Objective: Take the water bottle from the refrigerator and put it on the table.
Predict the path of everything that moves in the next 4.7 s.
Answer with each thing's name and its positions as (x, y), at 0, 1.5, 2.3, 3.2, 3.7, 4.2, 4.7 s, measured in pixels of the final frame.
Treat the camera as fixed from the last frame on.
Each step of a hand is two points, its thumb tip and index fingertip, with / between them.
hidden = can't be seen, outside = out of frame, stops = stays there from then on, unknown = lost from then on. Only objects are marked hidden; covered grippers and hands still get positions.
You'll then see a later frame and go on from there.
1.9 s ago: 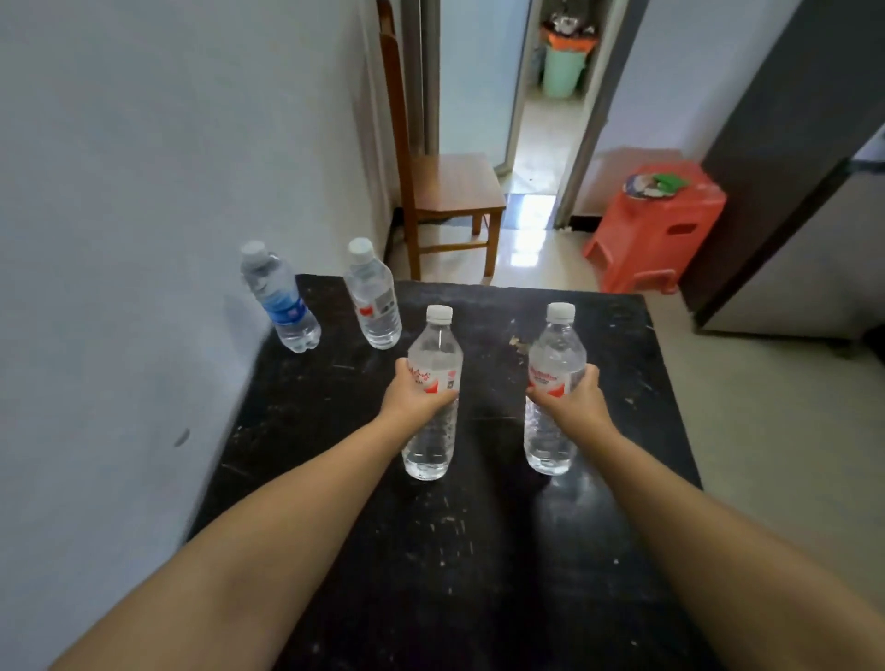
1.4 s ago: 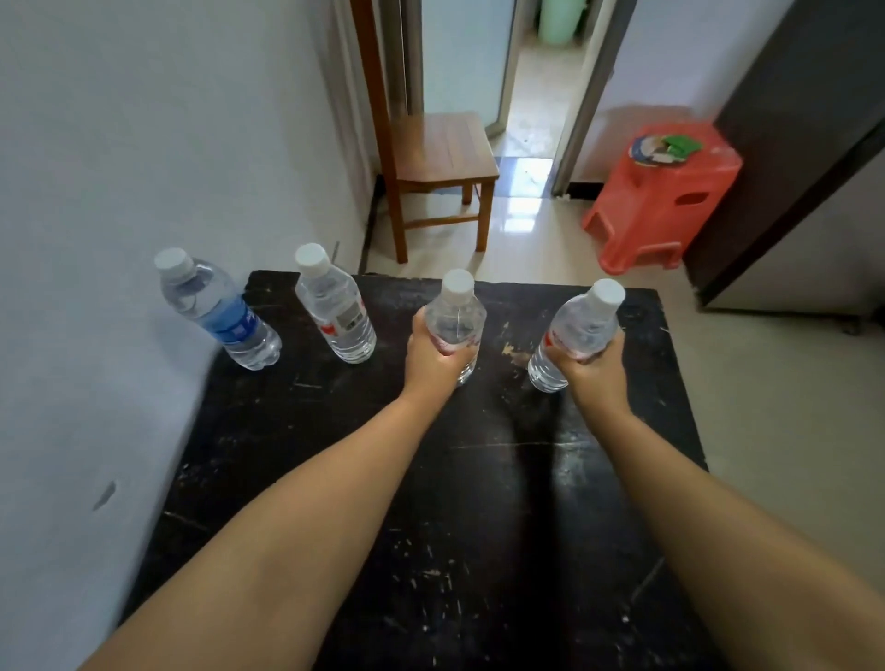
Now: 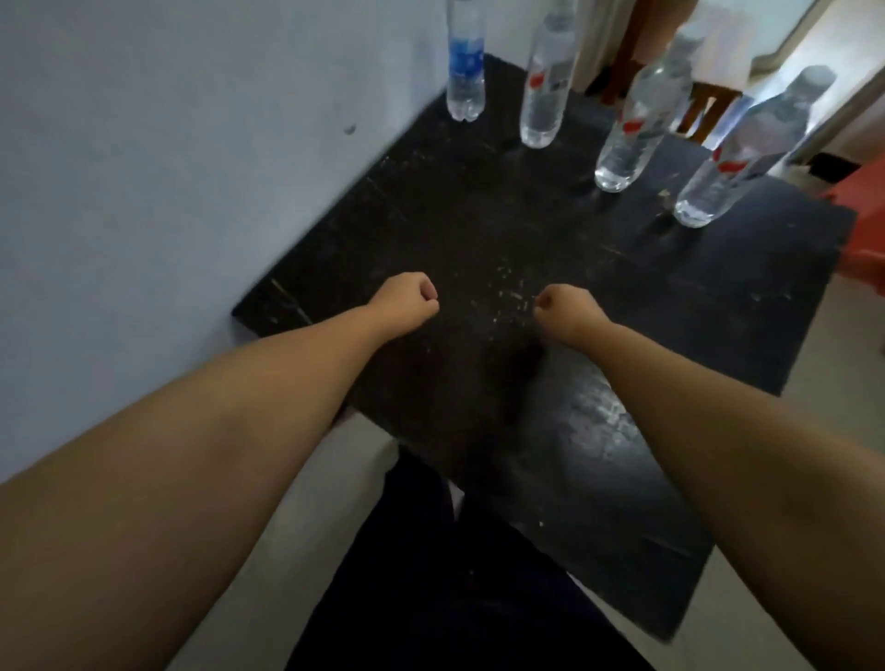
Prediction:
left hand: (436, 306)/(436, 302) outside outside outside outside outside outside
right hand: (536, 309)/(534, 314) outside outside outside outside outside outside

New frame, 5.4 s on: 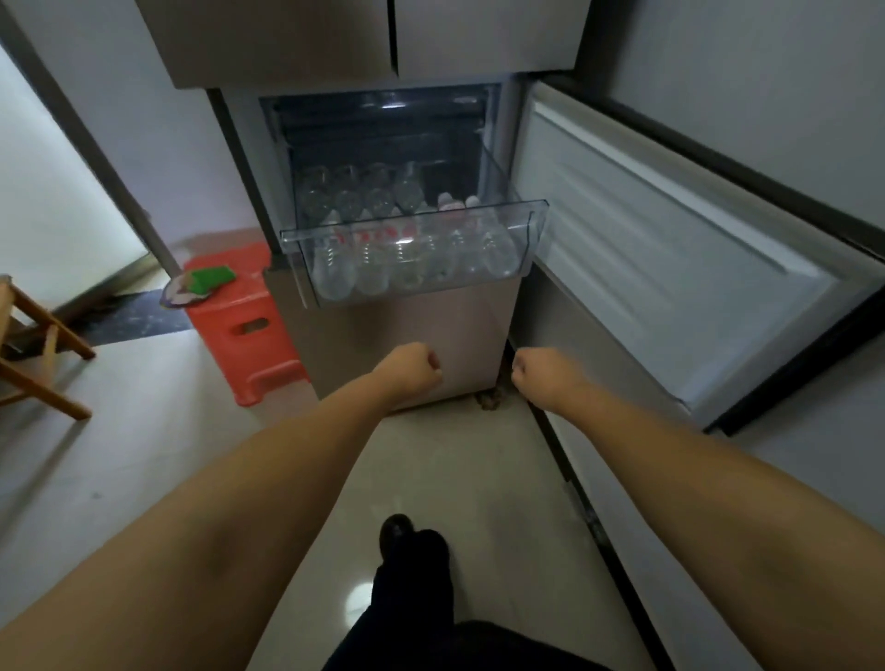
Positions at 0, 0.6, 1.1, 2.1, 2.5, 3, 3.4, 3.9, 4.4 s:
clear water bottle with red and white label: (378, 192) (378, 192) (378, 192) (384, 219) (385, 226) (394, 217) (428, 191) (475, 190) (533, 343)
clear water bottle with red and white label: (408, 188) (408, 188) (408, 188) (418, 208) (418, 213) (431, 198) (467, 175) (520, 204) (580, 401)
left hand: (437, 372)/(434, 372) (411, 184)/(414, 190) (389, 188)/(382, 192) (391, 213)/(375, 177) (405, 198)/(367, 206) (401, 179)/(395, 202) (429, 143)/(444, 170) (483, 145)/(497, 178) (553, 339)/(561, 340)
right hand: (520, 364)/(521, 373) (457, 171)/(460, 183) (417, 170)/(427, 181) (405, 207)/(424, 214) (399, 201)/(419, 215) (411, 173)/(416, 195) (451, 140)/(446, 167) (521, 150)/(502, 178) (564, 361)/(596, 383)

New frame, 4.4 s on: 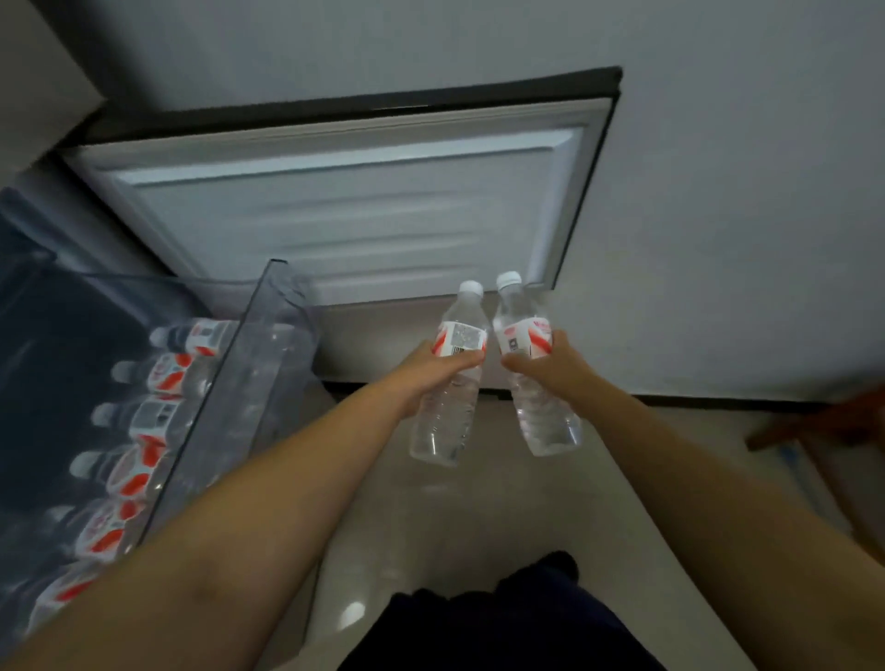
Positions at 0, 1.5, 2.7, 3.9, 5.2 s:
clear water bottle with red and white label: (451, 374) outside outside hidden hidden
clear water bottle with red and white label: (535, 365) outside outside hidden hidden
left hand: (485, 356)/(475, 347) outside outside unknown
right hand: (504, 358)/(530, 342) outside outside unknown

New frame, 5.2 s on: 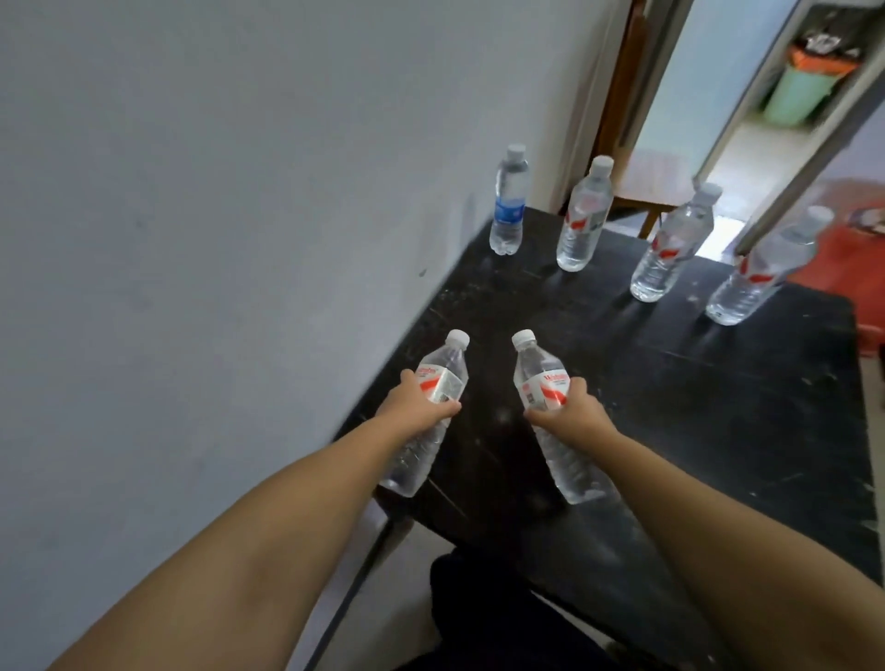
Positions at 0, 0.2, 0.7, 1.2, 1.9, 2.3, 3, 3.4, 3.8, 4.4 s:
clear water bottle with red and white label: (427, 412) (450, 334) (487, 242) (485, 241) (487, 247) (487, 247) hidden hidden hidden hidden
clear water bottle with red and white label: (555, 416) (562, 338) (563, 262) (565, 262) (565, 264) (565, 264) hidden hidden hidden hidden
left hand: (459, 405)/(416, 381) (478, 331)/(441, 310) (504, 258)/(478, 236) (503, 261)/(478, 240) (436, 337)/(429, 333) (340, 462)/(336, 456) outside outside outside unknown
right hand: (525, 409)/(561, 390) (536, 338)/(568, 321) (541, 275)/(575, 259) (541, 278)/(581, 262) (511, 346)/(511, 355) (433, 422)/(437, 422) outside outside outside unknown

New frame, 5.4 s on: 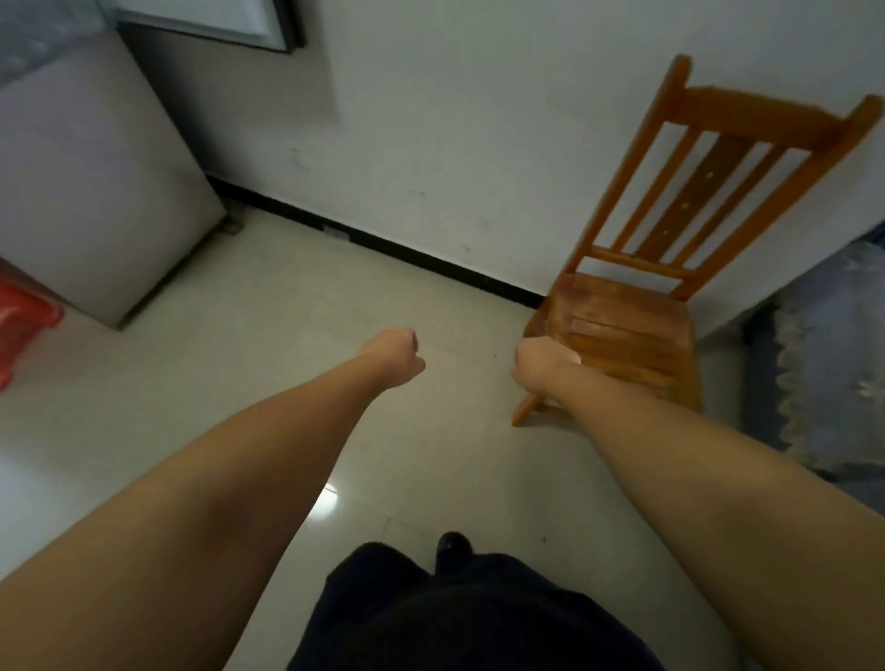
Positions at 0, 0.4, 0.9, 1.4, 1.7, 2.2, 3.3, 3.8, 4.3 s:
left hand: (417, 356)/(410, 345) (294, 276)/(290, 272) (183, 168)/(180, 172) (116, 68)/(118, 78) outside/(24, 4) outside outside outside outside
right hand: (522, 363)/(523, 367) (389, 261)/(394, 265) (256, 150)/(264, 159) (162, 40)/(170, 53) outside outside outside outside outside

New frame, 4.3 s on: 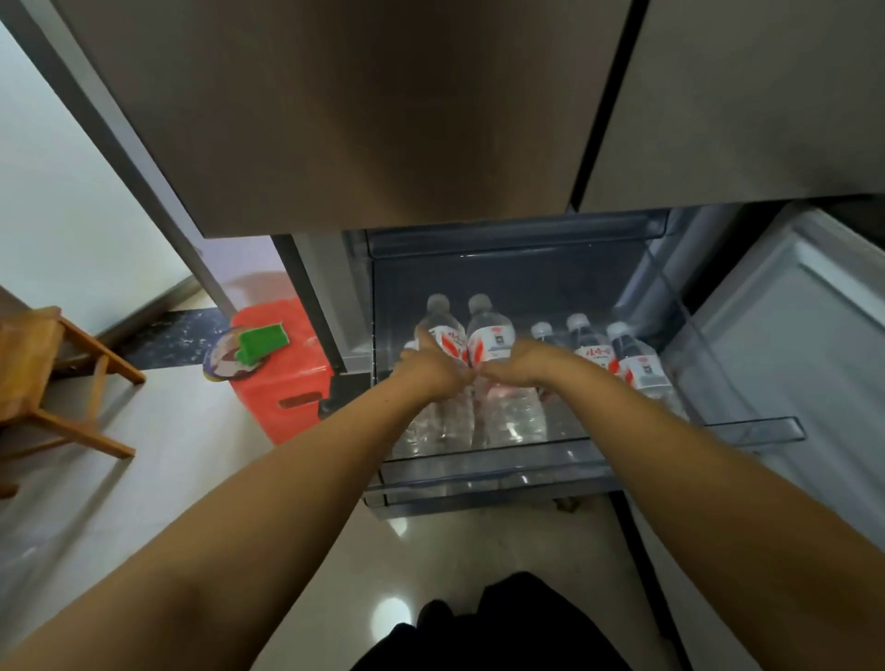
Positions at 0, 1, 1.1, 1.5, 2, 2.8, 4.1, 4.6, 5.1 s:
clear water bottle with red and white label: (444, 368) (584, 346) (614, 352) (759, 495) outside outside hidden hidden hidden
clear water bottle with red and white label: (501, 368) (662, 348) (701, 361) outside outside hidden hidden hidden hidden
left hand: (479, 369)/(424, 324) (627, 301)/(629, 339) (669, 311)/(661, 346) (818, 523)/(828, 512) outside unknown
right hand: (470, 367)/(493, 361) (676, 282)/(638, 309) (714, 299)/(673, 314) (884, 529)/outside outside unknown

